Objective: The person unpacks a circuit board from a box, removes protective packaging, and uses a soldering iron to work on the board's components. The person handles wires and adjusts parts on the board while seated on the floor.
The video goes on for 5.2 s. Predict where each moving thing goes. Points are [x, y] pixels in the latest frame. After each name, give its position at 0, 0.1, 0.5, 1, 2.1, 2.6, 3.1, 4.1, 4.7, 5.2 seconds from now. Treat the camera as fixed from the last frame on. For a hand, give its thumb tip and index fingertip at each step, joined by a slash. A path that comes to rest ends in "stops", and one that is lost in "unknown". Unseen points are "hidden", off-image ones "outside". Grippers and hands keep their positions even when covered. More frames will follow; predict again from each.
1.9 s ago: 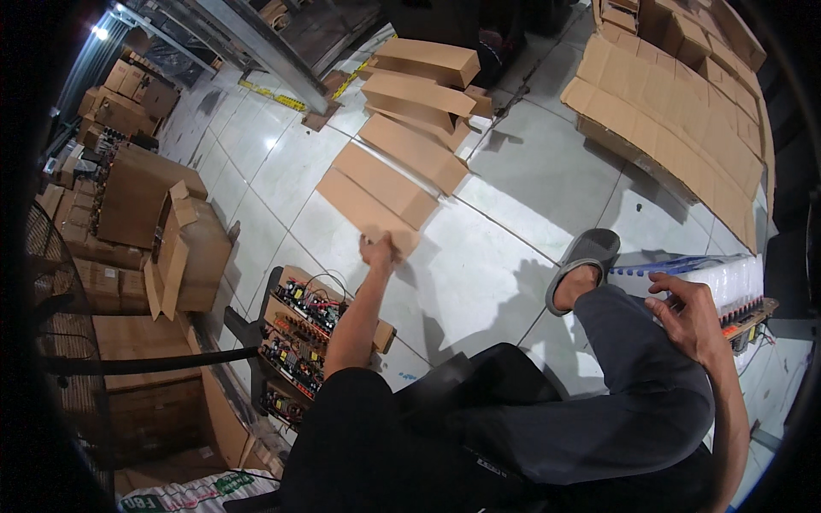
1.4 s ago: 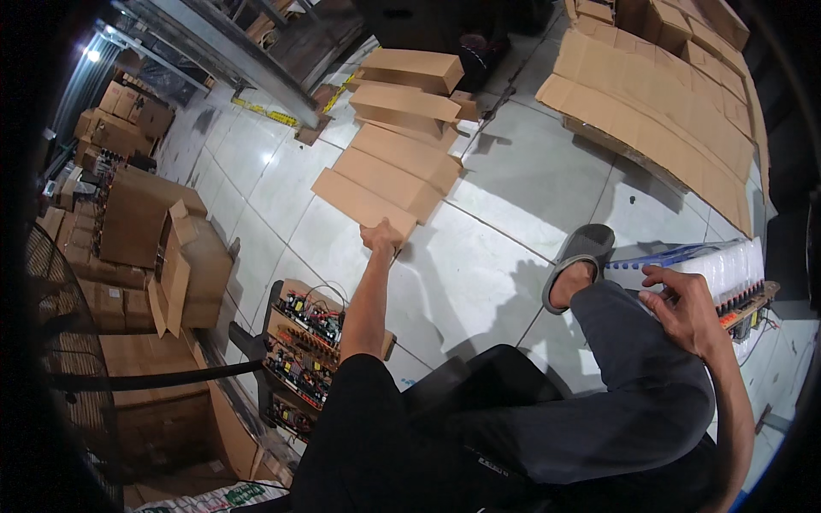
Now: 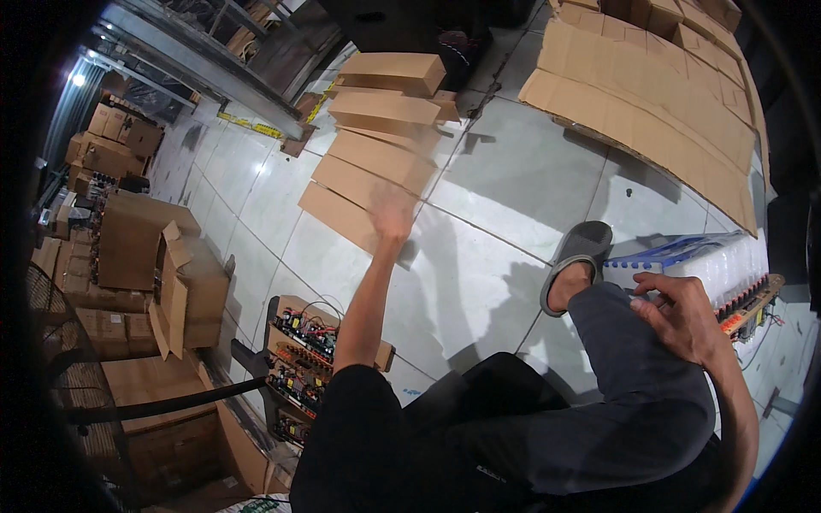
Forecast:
small long cardboard box: [345, 218] [333, 221] [332, 216] [342, 221] hidden [584, 323] stops
circuit board with panel and wires: [750, 308] [750, 308] [750, 308] [750, 308] [742, 321] [751, 333] [749, 329] [729, 328] [745, 344] [747, 343]
left hand: [415, 204]/[390, 183] [371, 220]/[339, 224] [356, 225]/[356, 228] [350, 224]/[344, 232] [717, 295]/[705, 259] [719, 292]/[733, 277] [722, 299]/[738, 279] [717, 296]/[733, 287] [735, 292]/[743, 275] [715, 328]/[722, 318]
right hand: [636, 308]/[640, 290] [629, 305]/[632, 289] [631, 304]/[636, 293] [736, 240]/[736, 239] [758, 306]/[767, 291] [751, 356]/[749, 348] [722, 369]/[715, 356] [702, 386]/[703, 372] [718, 386]/[714, 381] [713, 411]/[710, 408]

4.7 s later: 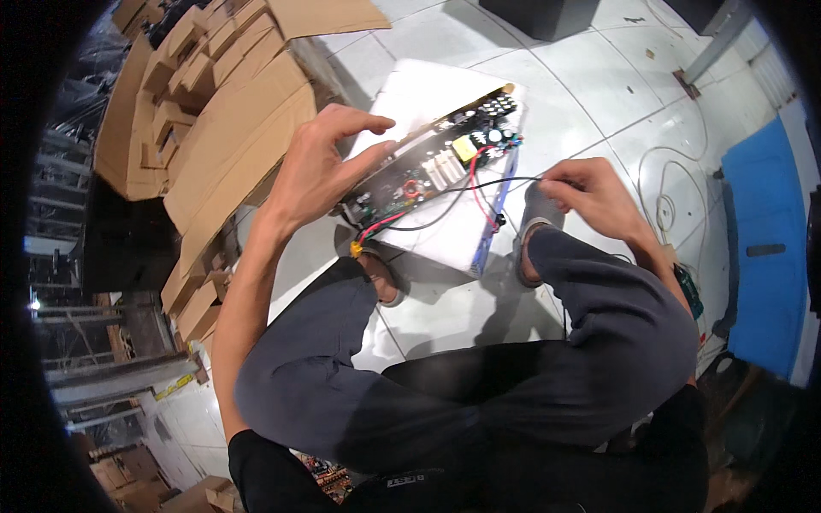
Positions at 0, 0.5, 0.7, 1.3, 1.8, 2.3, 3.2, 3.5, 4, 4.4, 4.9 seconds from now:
left hand: [385, 150]/[383, 126] [409, 197]/[410, 179] [428, 215]/[421, 196] [422, 158]/[408, 126] [422, 152]/[412, 140] [426, 154]/[414, 134] [469, 120]/[457, 117] stops
right hand: [545, 188]/[542, 188] [573, 210]/[572, 208] [570, 216]/[567, 214] [470, 118]/[477, 86] [489, 110]/[483, 96] [482, 105]/[487, 98] [489, 111]/[485, 106] [491, 111]/[486, 109] [490, 112]/[489, 109] [487, 114]/[488, 108] [488, 109]/[487, 96]

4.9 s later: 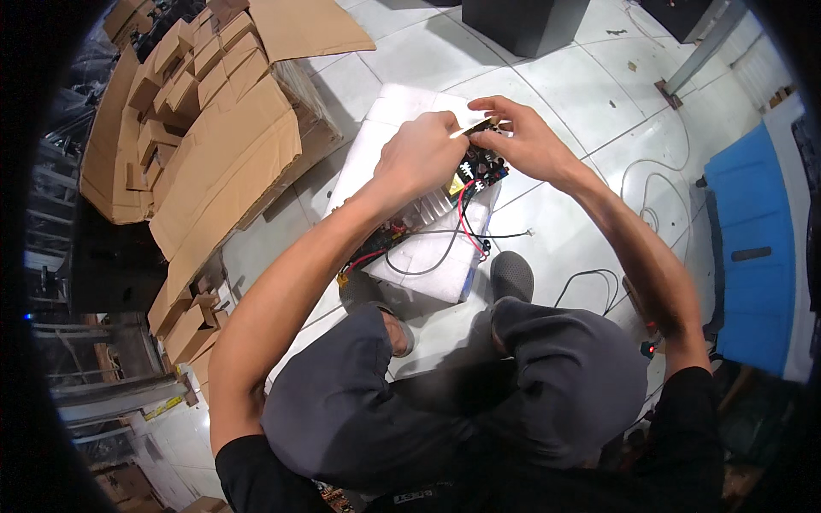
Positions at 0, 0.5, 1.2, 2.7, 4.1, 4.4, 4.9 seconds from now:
circuit board with panel and wires: [427, 203] [427, 209] [427, 175] [431, 189] [427, 186] [424, 188] [417, 188]
left hand: [460, 143]/[447, 148] [454, 144]/[449, 146] [464, 164]/[436, 131] [446, 164]/[433, 164] [451, 170]/[440, 168] stops
right hand: [475, 136]/[474, 122] [472, 143]/[474, 138] [448, 137]/[453, 138] [465, 153]/[465, 121] [467, 149]/[467, 132] [466, 152]/[471, 135] [466, 145]/[475, 138]

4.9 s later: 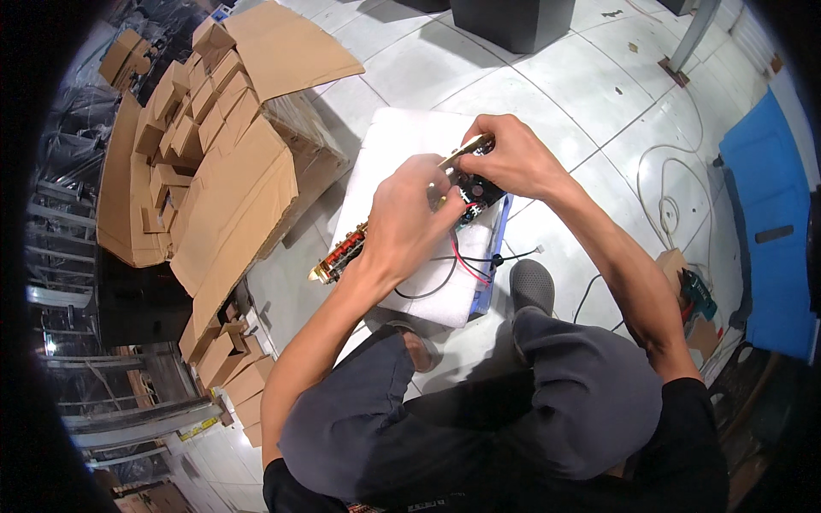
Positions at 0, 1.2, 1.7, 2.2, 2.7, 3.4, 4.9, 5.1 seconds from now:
circuit board with panel and wires: [417, 212] [436, 205] [430, 209] [425, 208] [429, 207] [414, 227] [422, 220] [422, 222]
left hand: [452, 194]/[438, 194] [441, 185]/[431, 201] [454, 195]/[441, 205] [444, 219]/[431, 215] [422, 216]/[410, 223] [388, 220]/[382, 225] [379, 237]/[370, 241] [382, 237]/[373, 241]
right hand: [461, 161]/[471, 151] [496, 163]/[500, 139] [458, 247]/[458, 244] [480, 223]/[477, 215] [466, 164]/[481, 122] [437, 177]/[444, 159] [679, 325]/[688, 324] [678, 323]/[683, 328]

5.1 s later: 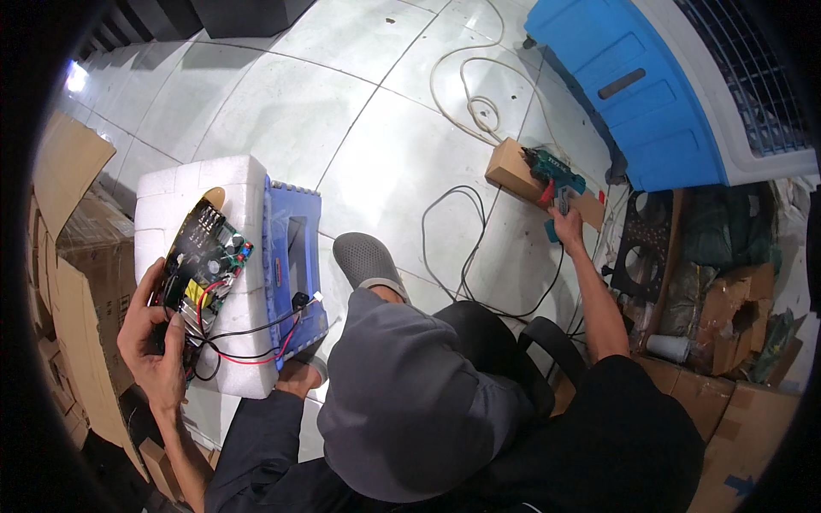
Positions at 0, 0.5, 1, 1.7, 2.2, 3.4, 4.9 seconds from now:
circuit board with panel and wires: [199, 276] [200, 273] [200, 273] [193, 289] stops
teal hot glue gun: [554, 173] [564, 172] [577, 173] [571, 143] [392, 214] [359, 231] [363, 229]
left hand: [174, 314]/[172, 321] [174, 313]/[172, 320] [175, 315]/[172, 321] [189, 307]/[183, 317] [185, 304]/[186, 328] [181, 294]/[187, 317] [180, 297]/[187, 321]
right hand: [549, 209]/[559, 211] [553, 203]/[569, 209] [561, 202]/[583, 206] [548, 215]/[532, 184] [398, 302]/[357, 250] [346, 309]/[323, 291] [347, 303]/[333, 281]

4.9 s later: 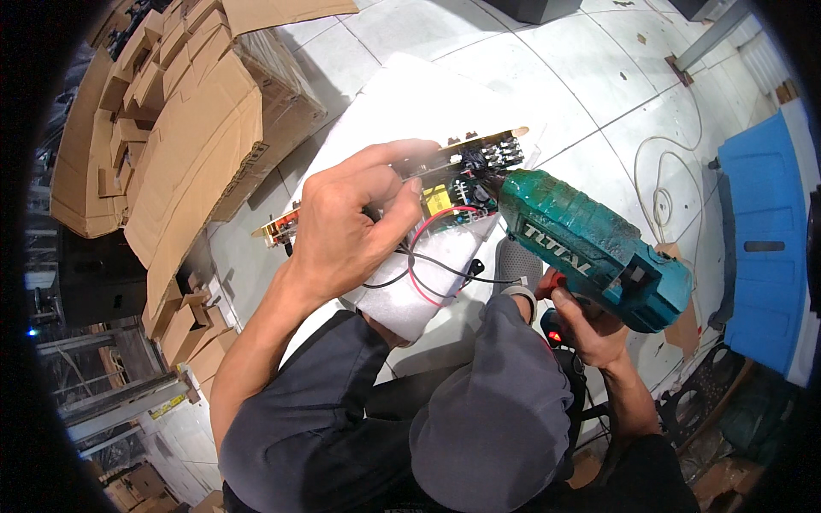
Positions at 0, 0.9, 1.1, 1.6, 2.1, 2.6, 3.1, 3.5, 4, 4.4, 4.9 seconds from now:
left hand: [403, 188]/[389, 216] [407, 216]/[387, 230] [409, 216]/[389, 230] [409, 216]/[387, 232] [411, 216]/[386, 233] [418, 212]/[382, 229] [417, 208]/[381, 228] [418, 207]/[381, 228] [417, 208]/[382, 226] [418, 202]/[391, 219] [414, 202]/[390, 224]
right hand: [551, 301]/[548, 275] [545, 303]/[538, 287] [546, 307]/[539, 295] stops

